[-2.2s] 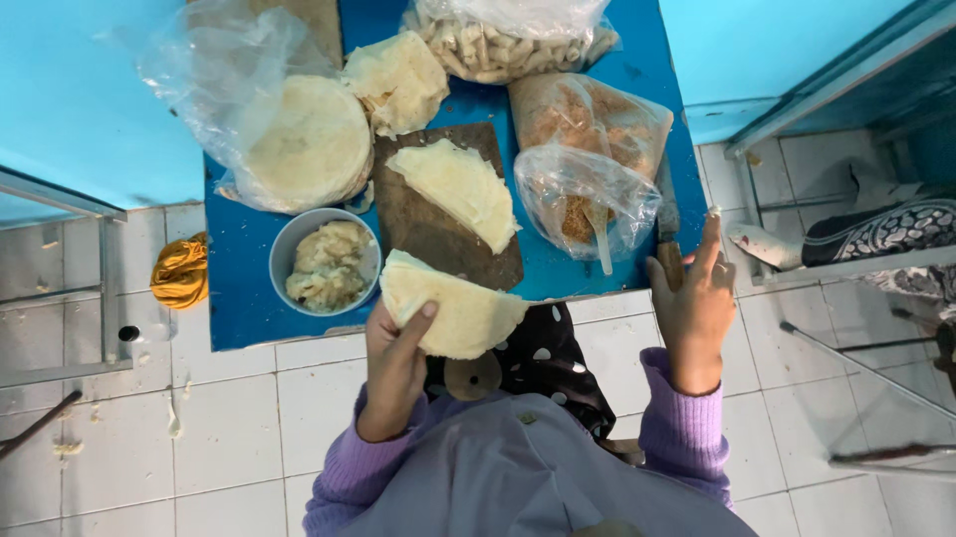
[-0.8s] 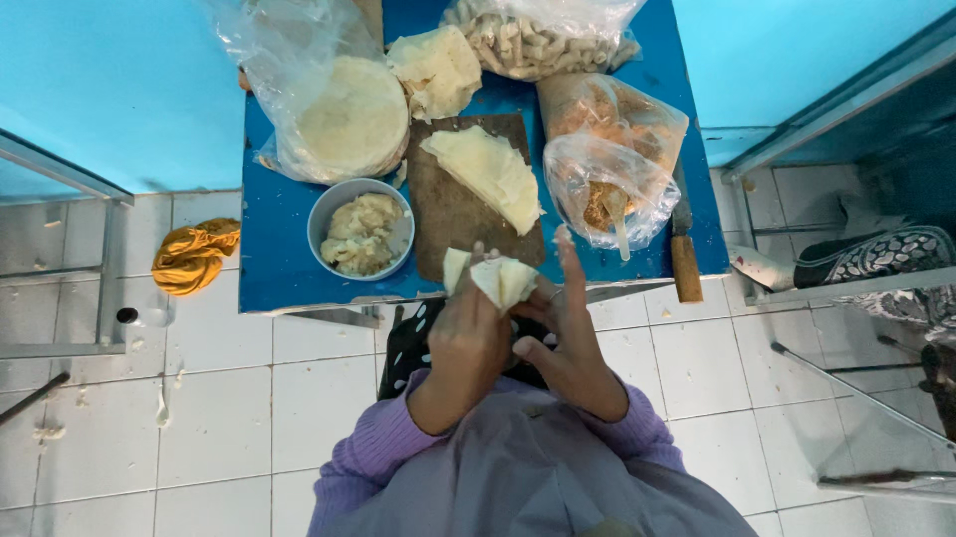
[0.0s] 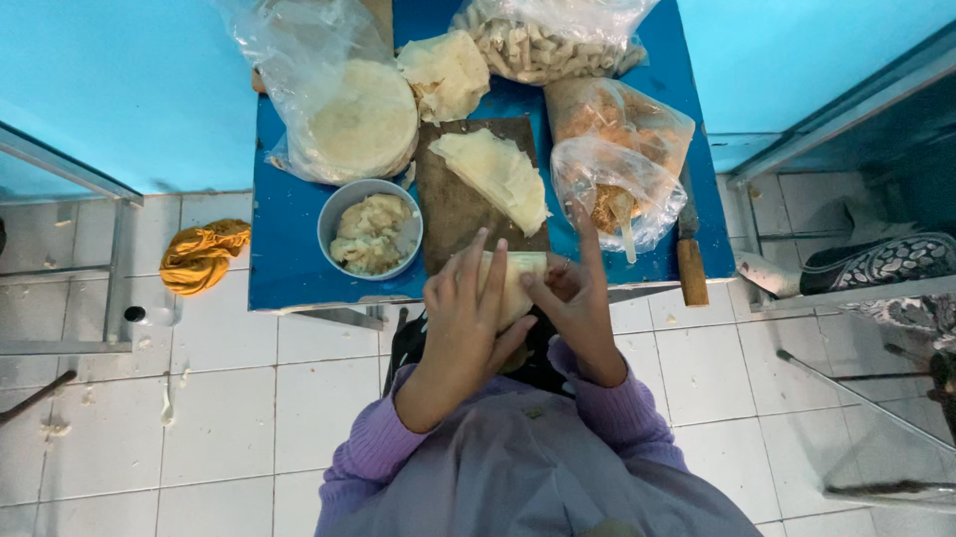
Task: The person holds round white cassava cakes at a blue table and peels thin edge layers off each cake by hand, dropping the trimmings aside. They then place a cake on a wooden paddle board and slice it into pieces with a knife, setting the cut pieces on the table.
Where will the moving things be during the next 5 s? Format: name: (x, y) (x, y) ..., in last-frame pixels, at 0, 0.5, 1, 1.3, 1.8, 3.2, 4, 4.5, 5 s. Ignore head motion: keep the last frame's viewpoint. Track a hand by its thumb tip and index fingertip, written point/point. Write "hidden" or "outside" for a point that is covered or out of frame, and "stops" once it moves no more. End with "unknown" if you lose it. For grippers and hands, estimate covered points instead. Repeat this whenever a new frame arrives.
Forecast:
half-round stack of white cassava sheets: (509, 285) (502, 277) (496, 263) stops
left hand: (530, 320)/(500, 244) (477, 283)/(464, 246) (458, 261)/(451, 243) (479, 300)/(458, 266) (533, 307)/(513, 252) (526, 303)/(511, 251) (461, 118)/(501, 126) (448, 92)/(457, 89) (424, 135)/(408, 95)
right hand: (525, 278)/(578, 203) (544, 265)/(581, 191) (520, 246)/(561, 186) (534, 216)/(551, 154) (529, 192)/(518, 129) (542, 197)/(529, 163) (535, 154)/(537, 97) (533, 198)/(496, 160) (567, 188)/(516, 146)

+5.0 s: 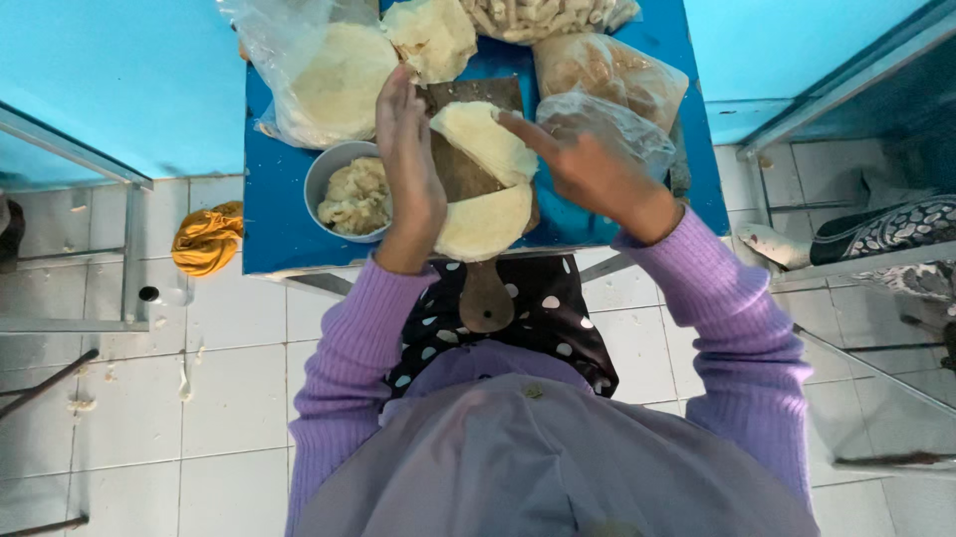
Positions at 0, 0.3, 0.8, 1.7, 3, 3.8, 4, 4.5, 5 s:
half-round stack of white cassava sheets with ragged edge: (485, 140) (481, 145) (497, 142) (496, 147) (505, 183) (491, 221) stops
left hand: (414, 101)/(398, 61) (380, 202)/(362, 150) (420, 256)/(411, 219) (428, 262)/(420, 222) (479, 217)/(479, 180) (457, 220)/(448, 213) (458, 226)/(447, 208) (440, 224)/(449, 213) (452, 221)/(450, 213)
right hand: (561, 153)/(508, 111) (480, 109)/(440, 74) (476, 99)/(458, 45) (482, 126)/(429, 67) (525, 160)/(540, 41) (523, 206)/(531, 156) (519, 209)/(523, 158) (530, 198)/(525, 158) (525, 204)/(519, 167)

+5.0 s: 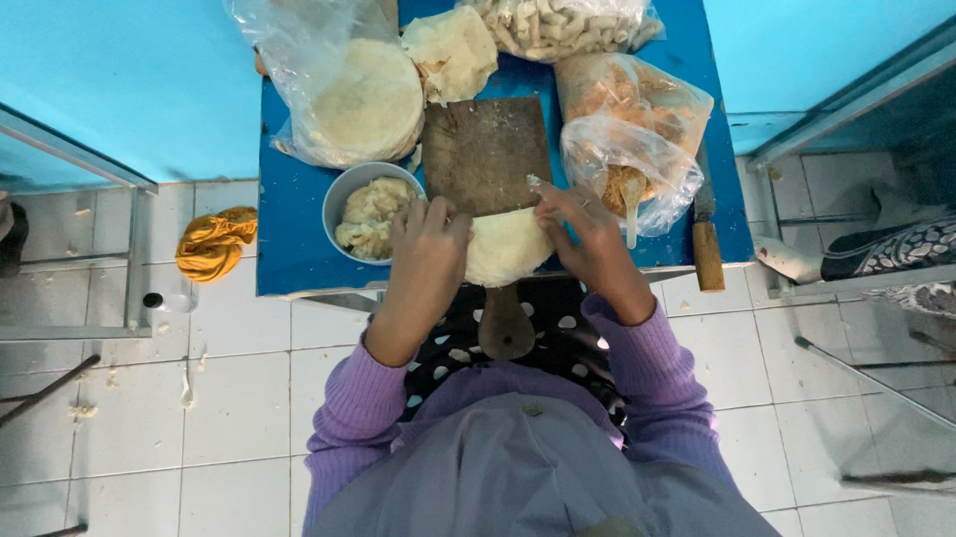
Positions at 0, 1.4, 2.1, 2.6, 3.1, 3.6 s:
half-round stack of white cassava sheets: (505, 252) (504, 252) (512, 260) (519, 193) (503, 177) (497, 174)
half-round stack of white cassava sheets with ragged edge: (505, 245) (504, 245) (512, 253) (517, 187) (502, 172) (495, 169)
left hand: (467, 239)/(464, 230) (490, 233)/(480, 210) (495, 261)/(486, 232) (496, 180)/(492, 171) (535, 201)/(532, 156) (532, 212)/(539, 154)
right hand: (541, 222)/(536, 185) (519, 234)/(505, 183) (530, 260)/(507, 172) (533, 179)/(502, 83) (558, 171)/(570, 90) (679, 262)/(724, 213)

